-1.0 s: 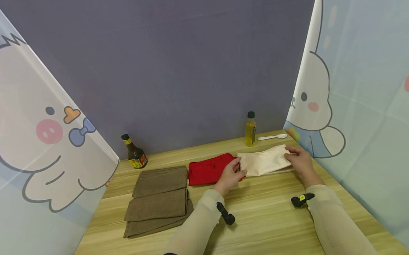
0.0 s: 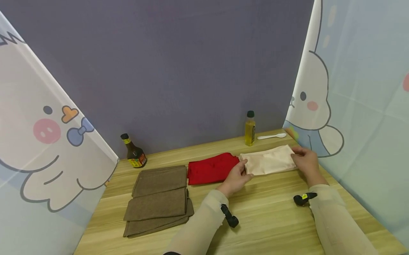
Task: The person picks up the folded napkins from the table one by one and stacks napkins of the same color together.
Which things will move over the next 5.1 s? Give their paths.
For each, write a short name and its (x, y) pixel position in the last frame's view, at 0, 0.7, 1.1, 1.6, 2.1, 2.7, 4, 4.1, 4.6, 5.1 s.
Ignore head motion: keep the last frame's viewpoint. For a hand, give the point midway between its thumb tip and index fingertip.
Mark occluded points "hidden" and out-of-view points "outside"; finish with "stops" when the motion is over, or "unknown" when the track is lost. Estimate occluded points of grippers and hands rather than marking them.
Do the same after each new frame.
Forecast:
left hand: (251, 169) (253, 170) (253, 171) (252, 171) (240, 166) (208, 169) (149, 186) (145, 187) (128, 195) (123, 200)
right hand: (296, 154) (296, 156) (296, 156) (295, 156) (291, 150) (256, 152) (215, 165) (213, 167) (201, 174) (193, 184)

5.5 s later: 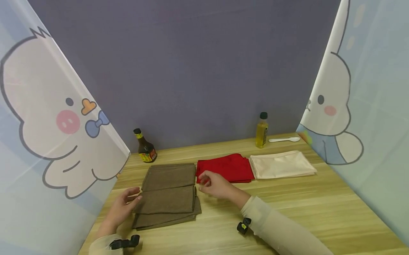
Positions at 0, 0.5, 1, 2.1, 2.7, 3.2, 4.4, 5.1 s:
folded brown napkin: (167, 206) (167, 206) (170, 207) (172, 210) (173, 212) (173, 211) (174, 205) (175, 197)
left hand: (135, 196) (136, 200) (140, 203) (146, 208) (148, 208) (148, 202) (148, 193) (149, 192)
right hand: (198, 188) (197, 198) (197, 199) (198, 201) (199, 205) (200, 205) (197, 194) (199, 189)

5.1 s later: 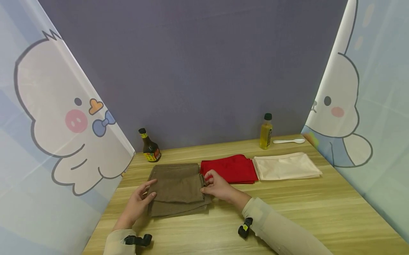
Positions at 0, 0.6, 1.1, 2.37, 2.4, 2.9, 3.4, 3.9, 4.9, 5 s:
folded brown napkin: (178, 196) (178, 191) (177, 185) (177, 173) (177, 173) (174, 173) stops
left hand: (152, 190) (151, 188) (149, 183) (149, 171) (149, 171) (149, 171) (148, 173) stops
right hand: (202, 188) (198, 187) (197, 182) (194, 173) (194, 173) (192, 172) stops

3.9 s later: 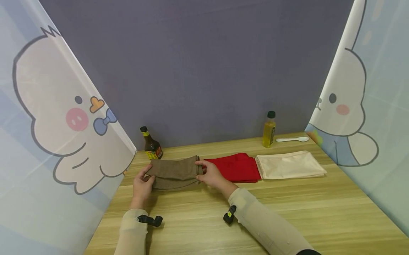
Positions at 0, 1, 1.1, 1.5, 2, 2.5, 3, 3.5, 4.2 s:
right hand: (194, 172) (193, 173) (193, 173) (194, 172) (194, 175) (193, 176) (195, 174) (195, 174) (204, 171)

